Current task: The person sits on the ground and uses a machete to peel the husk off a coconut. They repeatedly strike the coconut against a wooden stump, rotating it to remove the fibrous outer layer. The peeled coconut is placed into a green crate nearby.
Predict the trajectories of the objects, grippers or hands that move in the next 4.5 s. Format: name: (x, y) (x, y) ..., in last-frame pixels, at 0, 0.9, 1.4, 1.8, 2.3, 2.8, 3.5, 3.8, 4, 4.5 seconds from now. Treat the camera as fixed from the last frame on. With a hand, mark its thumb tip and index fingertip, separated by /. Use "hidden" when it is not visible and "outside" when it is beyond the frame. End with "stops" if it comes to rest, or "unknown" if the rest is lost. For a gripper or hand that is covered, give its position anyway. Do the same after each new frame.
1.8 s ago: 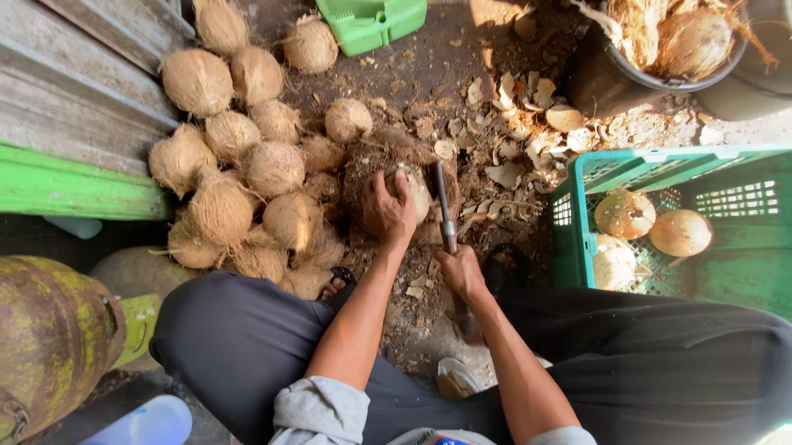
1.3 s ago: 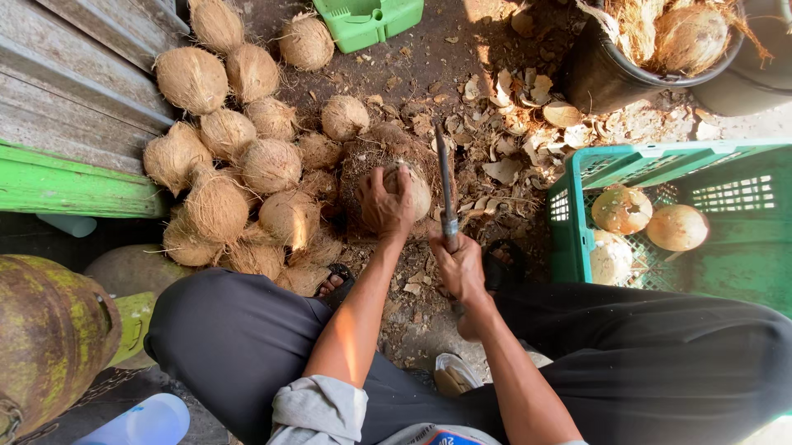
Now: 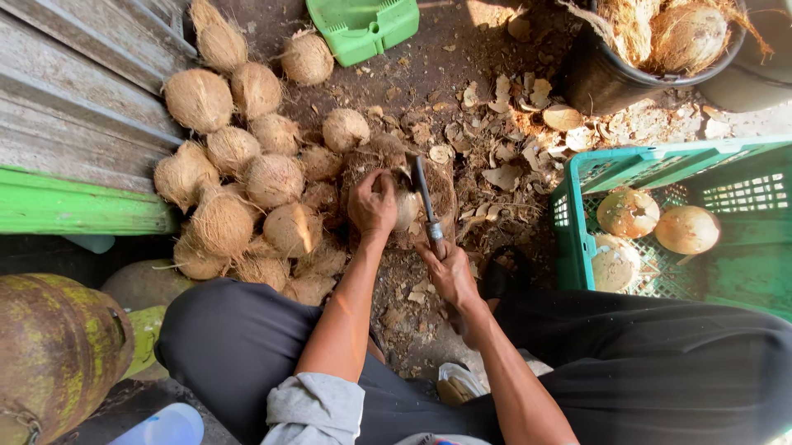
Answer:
machete with dark blade and wooden handle: (434, 230) (453, 228) (436, 232) (429, 235) (433, 236) (453, 216) (437, 231) (444, 222) stops
left hand: (386, 170)/(385, 177) (390, 177)/(384, 177) (384, 175)/(382, 179) (383, 176)/(382, 182) (387, 176)/(385, 182) (375, 171)/(374, 185) (385, 168)/(384, 181) (377, 171)/(374, 190) (373, 175)/(368, 190) (374, 182)/(367, 196)
right hand: (419, 244)/(435, 262) (432, 240)/(435, 254) (424, 257)/(435, 274) (421, 260)/(423, 269) (420, 256)/(430, 271) (437, 238)/(445, 250) (429, 257)/(434, 270) (432, 247)/(436, 255) (428, 245)/(431, 254) (426, 242)/(431, 259)

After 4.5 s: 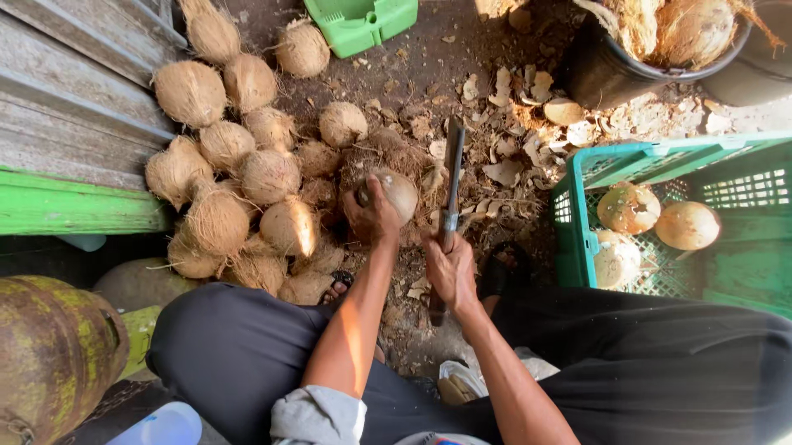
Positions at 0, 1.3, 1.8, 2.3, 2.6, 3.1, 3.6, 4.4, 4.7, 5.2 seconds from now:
machete with dark blade and wooden handle: (449, 219) (449, 218) (434, 224) (439, 224) (440, 224) (441, 228) (449, 211) (442, 224) (433, 220) (459, 212)
left hand: (372, 178)/(365, 191) (366, 169)/(357, 176) (379, 167)/(372, 175) (378, 170)/(367, 171) (385, 170)/(375, 174) (383, 172)/(370, 174) (391, 185)/(370, 169) (390, 165)/(386, 176) (388, 168)/(383, 175) (394, 169)/(391, 176)
right hand: (425, 240)/(430, 256) (440, 239)/(450, 245) (420, 241)/(431, 256) (425, 242)/(430, 249) (425, 237)/(429, 251) (420, 238)/(430, 255) (435, 231)/(446, 236) (433, 237)/(433, 245) (422, 243)/(435, 258) (439, 231)/(445, 243)

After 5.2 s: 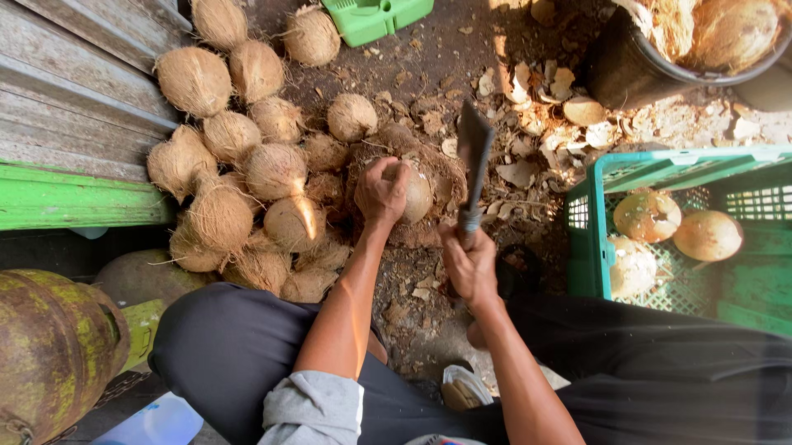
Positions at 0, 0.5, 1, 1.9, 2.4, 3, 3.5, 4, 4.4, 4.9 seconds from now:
machete with dark blade and wooden handle: (469, 213) (454, 213) (434, 224) (448, 223) (448, 222) (450, 222) (438, 217) (503, 187) (452, 203) (445, 208)
smooth brown coconut with white nicks: (405, 194) (398, 191) (393, 192) (389, 194) (387, 194) (386, 192) (378, 184) (391, 181) (385, 190) (389, 185)
left hand: (402, 164)/(399, 171) (417, 191)/(389, 156) (389, 167)/(378, 174) (390, 171)/(384, 159) (388, 171)/(383, 158) (387, 175)/(387, 155) (401, 185)/(352, 165) (411, 193)/(374, 149) (388, 172)/(367, 164) (382, 162)/(366, 158)
right hand: (448, 232)/(453, 244) (436, 231)/(439, 246) (428, 242)/(432, 254) (437, 247)/(458, 254) (434, 249)/(454, 253) (437, 254)/(451, 252) (435, 246)/(455, 253) (481, 205)/(491, 224) (441, 226)/(448, 241) (431, 230)/(448, 245)

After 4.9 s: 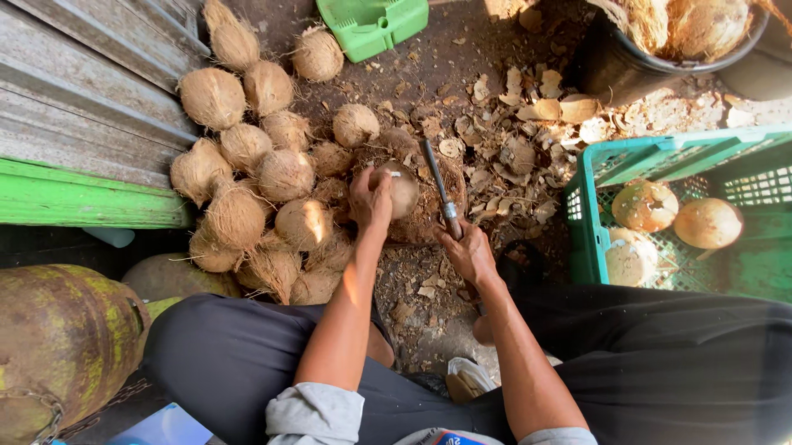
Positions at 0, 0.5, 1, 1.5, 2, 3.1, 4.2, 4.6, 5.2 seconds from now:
machete with dark blade and wooden handle: (448, 209) (455, 210) (447, 223) (463, 217) (466, 217) (447, 213) (434, 228) stops
smooth brown coconut with white nicks: (394, 190) (404, 195) (404, 200) (408, 199) (406, 196) (390, 190) (389, 200) stops
left hand: (386, 168)/(371, 166) (400, 165)/(401, 175) (404, 169)/(402, 181) (404, 172)/(402, 181) (410, 171)/(404, 182) (421, 208)/(365, 163) (383, 168)/(382, 172) (375, 165)/(377, 169) (380, 171)/(380, 179)
right hand: (435, 230)/(453, 245) (441, 227)/(452, 244) (445, 243)/(445, 253) (447, 230)/(460, 250) (448, 226)/(456, 247) (433, 227)/(443, 246) (423, 240)/(438, 261) (421, 234)/(436, 253) (425, 237)/(431, 252)

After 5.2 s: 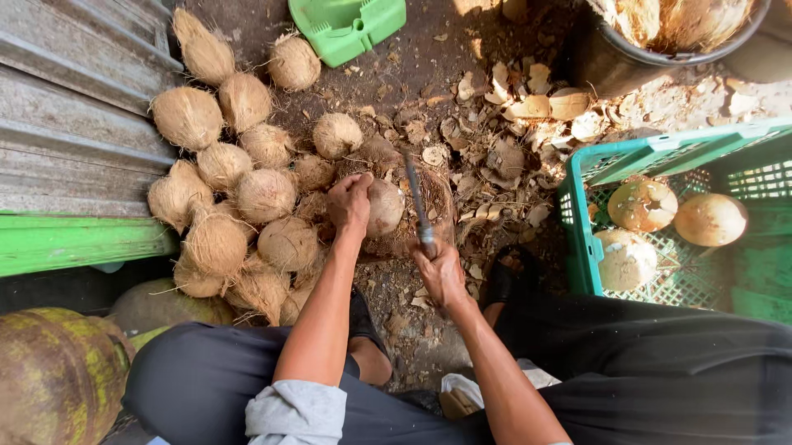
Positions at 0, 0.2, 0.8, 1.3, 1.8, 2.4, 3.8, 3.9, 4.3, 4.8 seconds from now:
machete with dark blade and wooden handle: (426, 234) (440, 222) (419, 222) (410, 225) (412, 229) (424, 190) (428, 220) (449, 210) (508, 189) (467, 220)
smooth brown coconut with white nicks: (377, 206) (378, 207) (368, 223) (562, 188) (634, 250) (608, 203) stops
hairy tan coconut: (288, 244) (288, 244) (288, 244) (288, 244) (288, 244) (288, 244) (329, 204) (340, 216) (390, 205) (385, 206)
left hand: (369, 178)/(369, 186) (368, 177)/(370, 181) (374, 213)/(357, 194) (573, 211)/(556, 160) (599, 273)/(634, 237) (456, 224)/(446, 211) (368, 196)/(312, 183) (380, 202)/(320, 181) (429, 210)/(375, 160) (375, 167)/(375, 174)
right hand: (417, 245)/(424, 260) (424, 239)/(430, 251) (419, 248)/(427, 253) (414, 256)/(426, 251) (416, 255)/(423, 254) (429, 239)/(445, 225) (429, 245)/(434, 240) (447, 238)/(449, 236) (483, 219)/(488, 219) (447, 234)/(457, 249)

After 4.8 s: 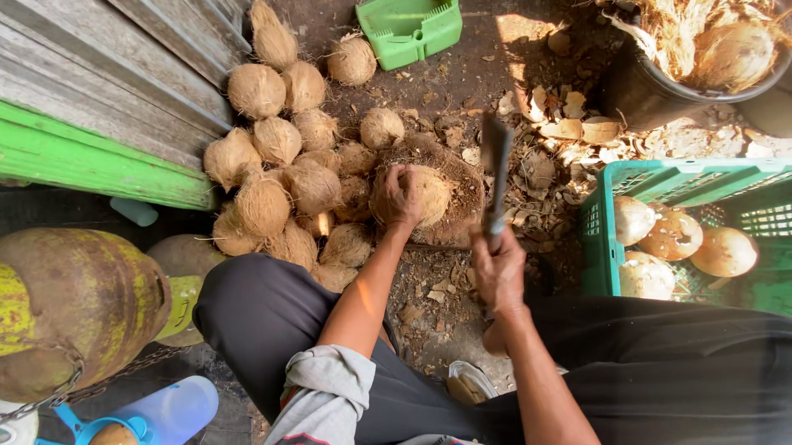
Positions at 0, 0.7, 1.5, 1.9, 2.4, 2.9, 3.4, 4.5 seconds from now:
machete with dark blade and wooden handle: (495, 220) (496, 212) (469, 222) (524, 205) (522, 221) (463, 229) (570, 174) (468, 227)
left hand: (410, 165)/(406, 173) (417, 173)/(403, 170) (416, 169)/(393, 167) (406, 166)/(394, 177) (417, 174)/(398, 180) (420, 179)/(400, 181) (414, 168)/(407, 179) (413, 177)/(407, 173)
right hand: (475, 230)/(480, 247) (475, 229)/(483, 249) (456, 242)/(459, 255) (487, 219)/(493, 244) (485, 222)/(487, 239) (452, 239)/(456, 252) (533, 201)/(536, 201) (454, 247)/(462, 261)

